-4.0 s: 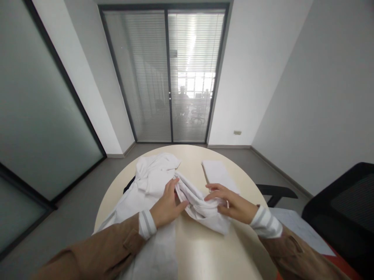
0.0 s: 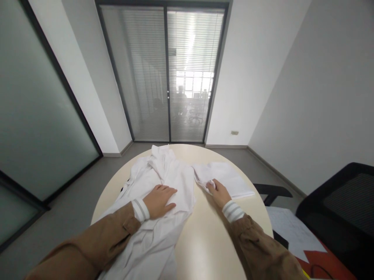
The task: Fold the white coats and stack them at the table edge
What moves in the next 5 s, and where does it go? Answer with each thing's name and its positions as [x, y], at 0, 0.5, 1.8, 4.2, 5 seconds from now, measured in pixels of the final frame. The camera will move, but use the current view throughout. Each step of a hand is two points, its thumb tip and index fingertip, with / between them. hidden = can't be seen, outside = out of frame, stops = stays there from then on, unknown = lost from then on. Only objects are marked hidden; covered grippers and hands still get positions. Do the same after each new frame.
white coat: [164, 180] [164, 180] [164, 180] [114, 169] [122, 167]
white coat: [223, 180] [215, 189] [89, 219] [151, 159] [156, 160]
left hand: [175, 205]/[178, 193] [173, 203]/[177, 192] [137, 148]/[133, 139] [144, 173]/[150, 157] [158, 173]/[152, 155]
right hand: [209, 184]/[207, 186] [221, 182]/[222, 176] [186, 147]/[181, 150] [158, 185]/[156, 170] [191, 182]/[190, 174]

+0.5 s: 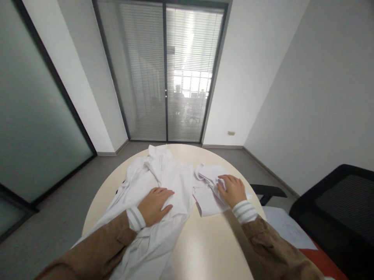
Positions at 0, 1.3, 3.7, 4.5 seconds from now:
white coat: [164, 180] [164, 180] [109, 171] [117, 168]
white coat: [214, 191] [79, 232] [148, 160] [153, 161]
left hand: [170, 205]/[175, 194] [134, 149]/[129, 139] [141, 174]/[147, 157] [155, 174]/[149, 155]
right hand: [220, 184]/[220, 177] [186, 148]/[180, 151] [155, 186]/[153, 171] [189, 183]/[187, 175]

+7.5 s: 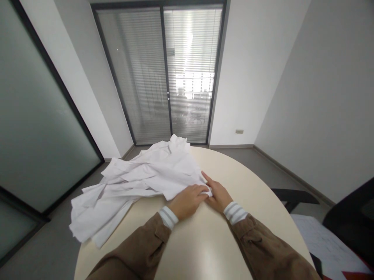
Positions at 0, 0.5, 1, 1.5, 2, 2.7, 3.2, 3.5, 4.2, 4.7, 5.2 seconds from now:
white coat: [155, 179] [154, 188] [162, 199] [173, 211] [190, 224] [188, 215] [179, 217] [175, 215] [190, 231] [192, 227] [194, 226]
left hand: [202, 198]/[208, 196] [180, 193]/[184, 194] [200, 244]/[200, 221] outside/[224, 269] [198, 194]/[200, 179] [180, 175]/[178, 162] [162, 177]/[161, 178] [163, 186]/[163, 180] [164, 185]/[163, 179] [168, 186]/[168, 184] [156, 182]/[153, 179]
right hand: [205, 196]/[201, 176] [218, 179]/[215, 172] [218, 182]/[222, 169] [218, 177]/[218, 172] [212, 186]/[205, 181] [212, 188]/[220, 169] [215, 182]/[215, 176] outside/[172, 268] [223, 201]/[224, 197] [234, 183]/[234, 190] [235, 197]/[240, 201]

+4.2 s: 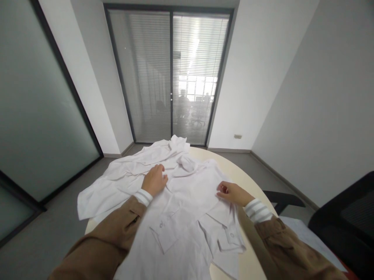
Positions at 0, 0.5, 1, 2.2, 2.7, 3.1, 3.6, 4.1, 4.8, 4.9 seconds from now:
white coat: [187, 218] [189, 216] [190, 215] [196, 219] [201, 220] [202, 216] [202, 218] [195, 213] [191, 210] [188, 208]
left hand: [166, 177]/[165, 172] [169, 179]/[169, 178] [158, 175]/[155, 172] [182, 204]/[180, 198] [192, 265]/[188, 248] outside/[209, 252] [199, 242]/[203, 237] [178, 173]/[177, 169] [172, 173]/[172, 170] [171, 174]/[172, 171]
right hand: [218, 195]/[219, 192] [228, 181]/[229, 187] [229, 193]/[233, 197] [246, 208]/[237, 189] [247, 209]/[244, 202] [231, 211]/[231, 204] [217, 188]/[221, 186] [222, 174]/[223, 167] [201, 163]/[202, 165] [191, 159]/[194, 161]

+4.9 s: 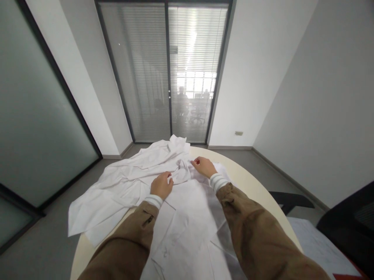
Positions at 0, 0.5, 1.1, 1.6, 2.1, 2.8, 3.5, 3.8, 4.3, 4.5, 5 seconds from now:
white coat: [190, 218] [183, 209] [182, 212] [178, 209] [182, 214] [197, 219] [196, 214] [196, 215] [193, 211] [190, 212] [192, 221]
left hand: [171, 179]/[171, 176] [163, 170]/[163, 171] [162, 172]/[162, 176] [161, 167]/[161, 171] [157, 169]/[157, 175] [168, 180]/[171, 179] [171, 183]/[171, 174] [166, 179]/[170, 175] [169, 182]/[171, 178] [167, 179]/[170, 178] [171, 191]/[173, 182]
right hand: [191, 162]/[195, 164] [190, 148]/[190, 147] [180, 162]/[184, 156] [171, 153]/[169, 141] [194, 166]/[192, 165] [228, 177]/[229, 172] [230, 166]/[227, 164] [227, 169]/[227, 164] [207, 166]/[207, 163] [206, 166]/[208, 162] [199, 182]/[202, 172]

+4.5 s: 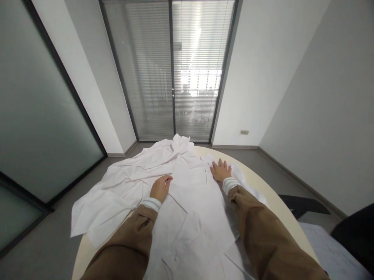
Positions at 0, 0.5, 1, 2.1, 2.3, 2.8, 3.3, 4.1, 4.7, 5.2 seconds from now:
white coat: [194, 216] [196, 226] [197, 228] [204, 210] [203, 210] [205, 210] [206, 209] [205, 211] stops
left hand: [170, 180]/[173, 180] [175, 193]/[176, 184] [175, 195]/[172, 189] [206, 185]/[205, 174] [206, 185]/[204, 174] [206, 185]/[204, 174] [206, 185]/[204, 174] [205, 185]/[204, 174] [203, 180]/[200, 169] [200, 165]/[192, 156]
right hand: [211, 168]/[213, 163] [204, 184]/[206, 173] [202, 189]/[208, 176] [211, 160]/[213, 154] [215, 155]/[214, 155] [211, 156]/[212, 154] [208, 162]/[208, 156] [211, 155]/[211, 155] [213, 162]/[212, 161] [214, 167]/[213, 166]

